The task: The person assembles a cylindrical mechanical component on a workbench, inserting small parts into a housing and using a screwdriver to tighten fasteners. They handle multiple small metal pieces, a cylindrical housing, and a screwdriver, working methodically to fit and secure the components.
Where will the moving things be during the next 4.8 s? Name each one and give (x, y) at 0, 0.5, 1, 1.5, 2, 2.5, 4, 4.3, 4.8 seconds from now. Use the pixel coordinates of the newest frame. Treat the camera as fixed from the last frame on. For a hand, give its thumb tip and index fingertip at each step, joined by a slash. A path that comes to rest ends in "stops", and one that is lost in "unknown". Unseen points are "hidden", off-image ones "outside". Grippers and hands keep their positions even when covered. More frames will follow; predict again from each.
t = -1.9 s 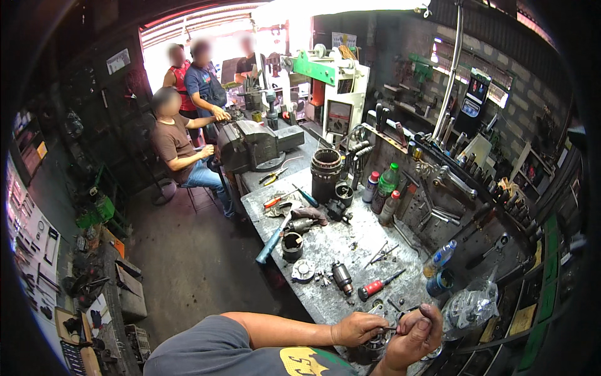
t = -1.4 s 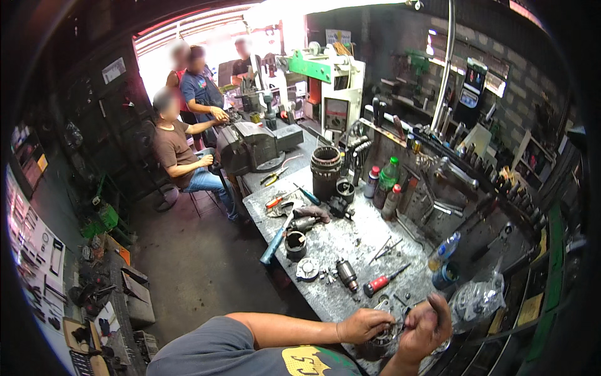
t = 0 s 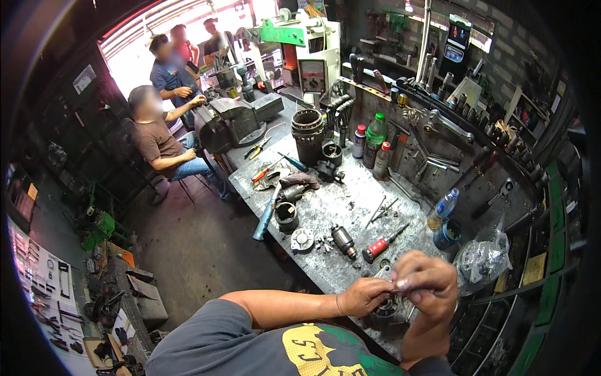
red-handled long screwdriver: (406, 286) (404, 290) (419, 290) (417, 291) (417, 293) (408, 295) (410, 294) (417, 294) (420, 291)
right hand: (419, 296)/(407, 279) (424, 297)/(398, 286) (425, 301)/(400, 297) (419, 299)/(392, 298) (425, 306)/(391, 300) (426, 300)/(396, 284) (438, 289)/(427, 270) (433, 300)/(403, 298) (437, 293)/(403, 287)

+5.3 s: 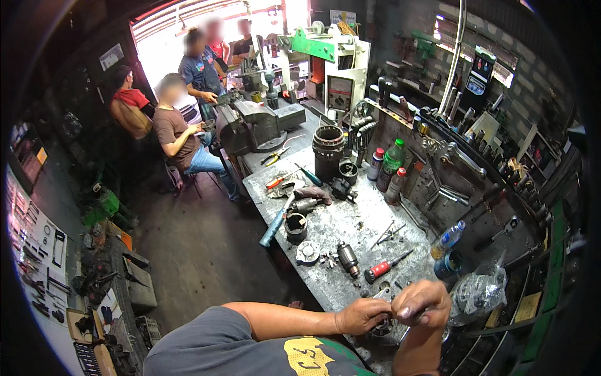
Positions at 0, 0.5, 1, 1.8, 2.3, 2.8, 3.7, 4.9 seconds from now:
red-handled long screwdriver: (413, 311) (411, 306) (413, 308) (428, 321) (422, 317) (426, 319) (443, 310) (437, 328)
left hand: (385, 316)/(393, 309) (386, 316)/(394, 308) (387, 317)/(394, 310) (383, 318)/(390, 313) (392, 319)/(396, 312) (393, 319)/(398, 311) (418, 329)/(434, 305) (438, 346)/(463, 316)
right hand: (427, 322)/(401, 305) (423, 308)/(398, 303) (421, 297)/(413, 292) (451, 304)/(438, 297) (450, 293)/(437, 293) (458, 297)/(445, 297) (431, 321)/(454, 302) (393, 348)/(436, 285)

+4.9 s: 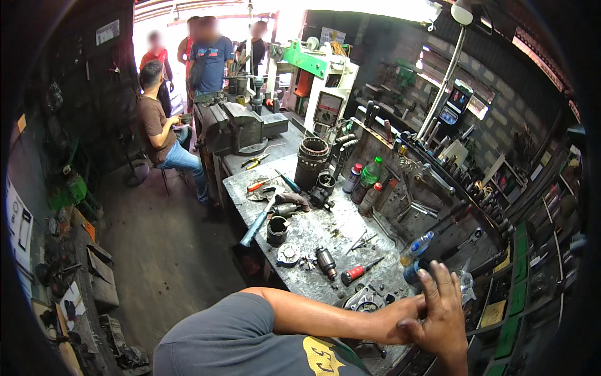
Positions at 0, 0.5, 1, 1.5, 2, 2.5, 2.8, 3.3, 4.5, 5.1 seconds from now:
red-handled long screwdriver: (424, 310) (420, 303) (424, 306) (424, 306) (418, 297) (409, 304) (406, 306) (414, 306) (423, 296) (417, 294)
left hand: (425, 329)/(443, 302) (416, 317)/(420, 303) (416, 315)/(425, 295) (412, 316)/(429, 295) (405, 314)/(424, 292) (397, 313)/(413, 296) (391, 314)/(410, 297) (402, 315)/(419, 296) (372, 325)/(380, 321) (370, 328)/(383, 321)
right hand: (392, 328)/(421, 273) (421, 302)/(431, 295) (422, 307)/(432, 300) (422, 311)/(436, 302) (417, 300)/(432, 294) (418, 307)/(425, 300) (409, 314)/(421, 300) (417, 316)/(423, 307) (435, 307)/(414, 313) (424, 305)/(411, 310)

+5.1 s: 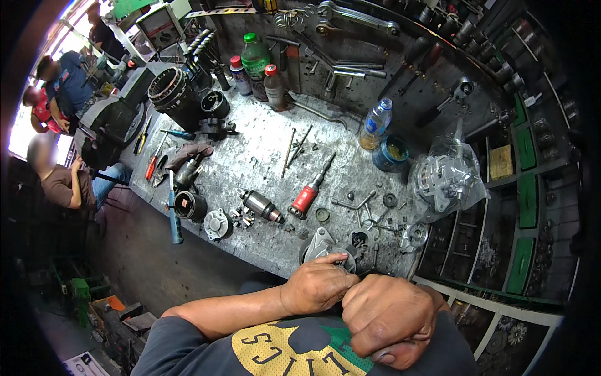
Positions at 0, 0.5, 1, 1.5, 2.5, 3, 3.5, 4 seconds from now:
red-handled long screwdriver: (371, 315) (375, 308) (342, 243) (245, 190) (379, 336) (351, 323) (352, 300) (341, 326)
cylindrical metal motor housing: (329, 257) (329, 258) (333, 290) (333, 290) (337, 287) (331, 279) (332, 274) (331, 274)
left hand: (345, 291)/(358, 281) (345, 289)/(356, 279) (336, 266)/(341, 257) (243, 212)/(240, 220) (333, 283)/(346, 259) (321, 269)/(323, 261) (328, 266)/(331, 255) (344, 264)/(343, 255)
right hand: (375, 361)/(360, 353) (369, 352)/(360, 345) (394, 370)/(436, 250) (375, 289)/(388, 256) (436, 331)/(411, 293) (383, 334)/(347, 290) (402, 313)/(367, 264) (377, 350)/(363, 319)

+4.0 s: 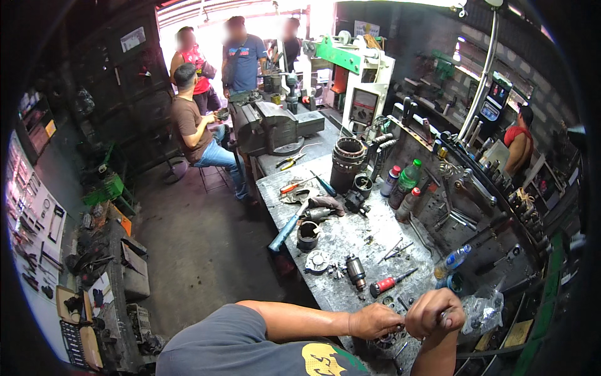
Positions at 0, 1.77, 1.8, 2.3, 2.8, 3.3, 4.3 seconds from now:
red-handled long screwdriver: (427, 321) (426, 321) (429, 323) (437, 336) stops
left hand: (394, 331)/(398, 325) (391, 333)/(400, 323) (389, 333)/(401, 320) (385, 332)/(396, 327) (388, 332)/(394, 330) (392, 335)/(397, 330) (403, 340)/(407, 336)
right hand: (452, 323)/(430, 330) (454, 315)/(429, 325) (461, 321)/(435, 329) (468, 326)/(442, 335) (455, 328)/(435, 336) (465, 324)/(443, 331) (445, 346)/(430, 345)

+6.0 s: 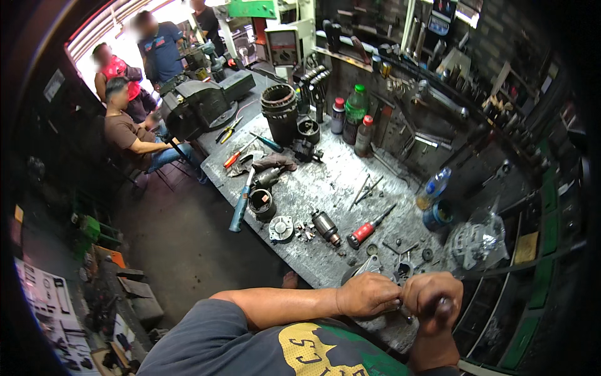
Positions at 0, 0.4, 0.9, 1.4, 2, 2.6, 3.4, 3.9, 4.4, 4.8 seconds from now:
red-handled long screwdriver: (424, 303) (366, 170) (323, 192) stops
dark greasy rag: (275, 164) (275, 164) (281, 160) (305, 149) (395, 258) (385, 298) (386, 287) (391, 290) (397, 274) (384, 265)
left hand: (392, 305)/(394, 297) (348, 215)/(348, 217) (301, 168)/(297, 163) (291, 133)/(300, 131) (372, 308)/(383, 249) (364, 307)/(377, 246) (368, 309)/(379, 249) (367, 308)/(381, 246) (370, 310)/(375, 244) (371, 310)/(373, 244)
right hand: (452, 308)/(420, 308) (436, 291)/(466, 251) (398, 299)/(424, 271) (422, 299)/(456, 275) (392, 250)/(394, 251) (375, 309)/(377, 293) (376, 301)/(380, 285) (386, 301)/(388, 289) (388, 283)/(387, 270) (378, 277)/(376, 265)

